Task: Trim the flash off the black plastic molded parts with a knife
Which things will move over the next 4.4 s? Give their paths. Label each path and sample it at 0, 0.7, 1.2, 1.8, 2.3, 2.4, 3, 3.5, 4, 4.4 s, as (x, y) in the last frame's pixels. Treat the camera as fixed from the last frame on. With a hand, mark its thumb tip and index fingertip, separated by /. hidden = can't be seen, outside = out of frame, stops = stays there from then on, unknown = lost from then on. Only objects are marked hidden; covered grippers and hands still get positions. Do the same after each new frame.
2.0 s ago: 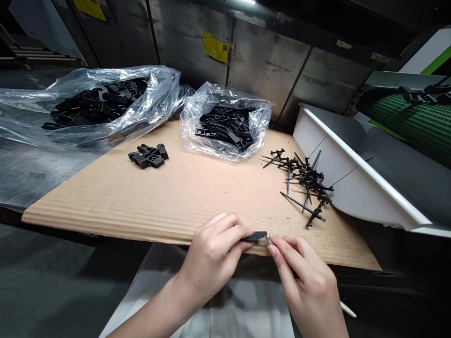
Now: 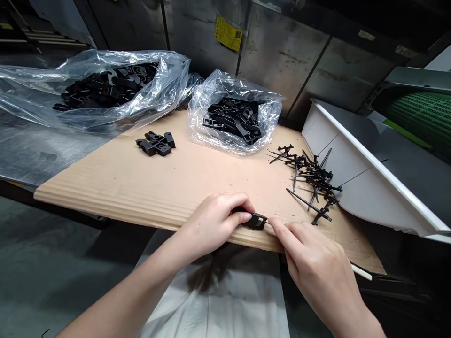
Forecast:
white-handled craft knife: (317, 249) (321, 251) (305, 253) (291, 242) (281, 217) (288, 220) (276, 231) (290, 228) (279, 227) (268, 225)
flat black slotted plastic part: (252, 221) (253, 219) (268, 233) (260, 211) (261, 219) (262, 218) (264, 219) (262, 219) (248, 212) (249, 214)
left hand: (248, 214)/(252, 220) (248, 212)/(254, 219) (258, 226)/(268, 230) (263, 212)/(267, 214) (263, 220)/(269, 224) (262, 218)/(270, 223) (261, 218)/(271, 220) (263, 220)/(274, 219) (254, 215)/(267, 211) (254, 217)/(267, 211)
right hand: (287, 237)/(271, 220) (287, 243)/(268, 222) (283, 247)/(276, 235) (284, 246)/(281, 218) (283, 227)/(275, 218) (287, 228)/(279, 218) (277, 240)/(269, 230) (294, 233)/(280, 229) (277, 227)/(265, 227) (269, 228)/(264, 254)

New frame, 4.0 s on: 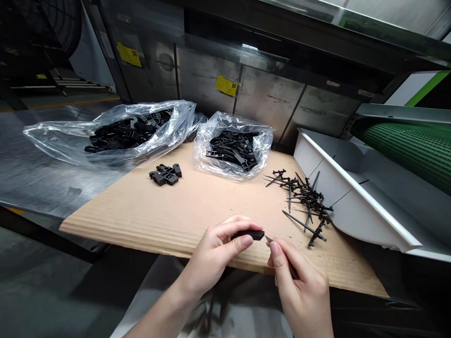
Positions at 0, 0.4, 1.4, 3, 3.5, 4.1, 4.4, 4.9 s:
white-handled craft knife: (276, 249) (266, 247) (279, 290) hidden (419, 134) (311, 223) (268, 228) (306, 219)
flat black slotted plastic part: (248, 235) (249, 236) (255, 238) hidden hidden (263, 184) (223, 190) (209, 197)
black plastic sprue runner: hidden hidden hidden (353, 183) (376, 144) (277, 208) (242, 207) (260, 203)
black plastic hooked block: hidden hidden hidden hidden (385, 159) (316, 183) (252, 206) (263, 224)
black plastic hooked block: hidden hidden hidden hidden (366, 161) (290, 230) (238, 225) (245, 219)
right hand: (274, 249)/(265, 249) (267, 249)/(265, 276) (270, 250)/(266, 268) (360, 152)/(362, 152) (398, 136)/(400, 135) (310, 212)/(304, 236) (263, 214)/(256, 235) (286, 208)/(290, 230)

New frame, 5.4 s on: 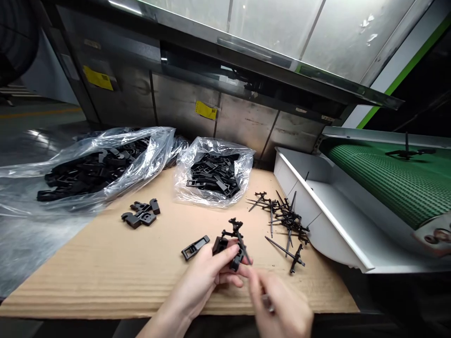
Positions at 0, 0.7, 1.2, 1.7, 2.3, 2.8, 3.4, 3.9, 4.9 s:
white-handled craft knife: (268, 301) (265, 261) (254, 282) (251, 284) (255, 288) (250, 289) (260, 282) (243, 288) (253, 292)
black plastic sprue runner: (238, 237) (252, 214) stops
black plastic hooked block: (237, 259) (233, 259) (237, 269) (237, 275) (240, 280) (241, 284) (240, 286) (234, 293) (233, 291)
black plastic hooked block: (220, 247) (214, 265) (217, 278) (217, 288) (221, 295) (226, 306) (220, 303) (208, 288) (208, 285)
left hand: (243, 246)/(244, 243) (235, 269)/(239, 256) (235, 273)/(238, 265) (227, 281)/(240, 270) (225, 286)/(242, 274) (220, 296)/(244, 276) (222, 295)/(243, 277) (231, 290)/(236, 292) (230, 294)/(237, 283)
right hand: (256, 271)/(247, 277) (260, 259)/(258, 249) (254, 291)/(244, 282) (252, 292)/(241, 292) (258, 300)/(249, 308) (253, 298)/(243, 300) (266, 281)/(260, 303) (241, 271)/(240, 295) (235, 276)/(238, 282)

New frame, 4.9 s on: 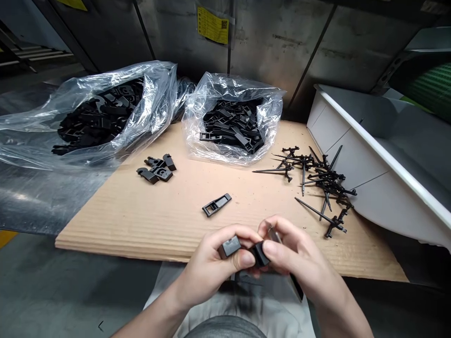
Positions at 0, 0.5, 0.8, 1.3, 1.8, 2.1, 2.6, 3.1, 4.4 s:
white-handled craft knife: (285, 258) (281, 254) (278, 253) (272, 254) (273, 253) (278, 234) (272, 261) (286, 246) (306, 273)
black plastic hooked block: (259, 254) (256, 245) (256, 245) (257, 244) (259, 244) (260, 260) (255, 251) (256, 251) (286, 233)
black plastic hooked block: (230, 247) (227, 239) (227, 240) (227, 244) (228, 248) (227, 256) (223, 249) (224, 244) (224, 197)
left hand: (256, 260)/(265, 248) (250, 240)/(253, 234) (247, 243)/(247, 241) (249, 243)/(250, 241) (253, 247)/(257, 242) (253, 257)/(256, 254) (247, 250)/(248, 247) (247, 246)/(249, 246) (293, 251)/(296, 228)
right hand: (262, 240)/(264, 244) (282, 265)/(266, 252) (276, 262)/(264, 260) (272, 261)/(259, 259) (273, 264)/(260, 262) (280, 244)/(267, 249) (272, 270)/(259, 267) (280, 253)/(270, 242) (301, 235)/(288, 226)

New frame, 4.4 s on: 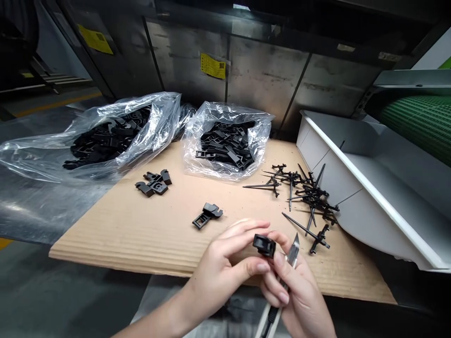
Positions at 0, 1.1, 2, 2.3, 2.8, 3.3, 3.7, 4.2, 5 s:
white-handled craft knife: (280, 286) (262, 262) (249, 281) (270, 289) (254, 263) (253, 264) (255, 266) (278, 259) (268, 269)
black plastic hooked block: (264, 246) (242, 261) (231, 276) (235, 272) (237, 253) (236, 257) (235, 259) (243, 272) (250, 267)
left hand: (269, 263)/(274, 242) (243, 246)/(246, 261) (237, 260)/(242, 277) (239, 256)/(243, 270) (241, 238)/(231, 249) (241, 243)/(230, 253) (239, 243)/(227, 253) (248, 271)/(249, 264) (254, 268)/(260, 271)
right hand: (276, 248)/(269, 240) (267, 271)/(256, 267) (245, 286)/(252, 324) (266, 286)/(252, 295) (257, 273)/(242, 267) (254, 271)/(241, 276) (254, 275)/(247, 268) (278, 267)/(268, 252) (271, 269)/(267, 290)

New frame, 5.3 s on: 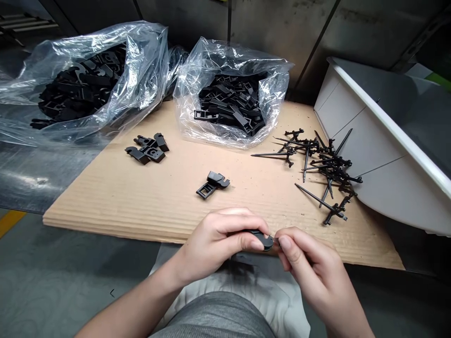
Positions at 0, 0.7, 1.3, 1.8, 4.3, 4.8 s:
white-handled craft knife: (277, 241) (287, 254) (270, 233) (266, 230) outside outside
black plastic hooked block: (261, 240) (254, 230) (251, 227) (251, 227) hidden hidden
left hand: (267, 241)/(272, 244) (258, 223)/(259, 228) (255, 219)/(258, 223) (255, 217)/(259, 225) unknown
right hand: (280, 240)/(279, 265) (284, 241)/(266, 246) (273, 241)/(258, 250) (268, 238)/(256, 247) outside outside

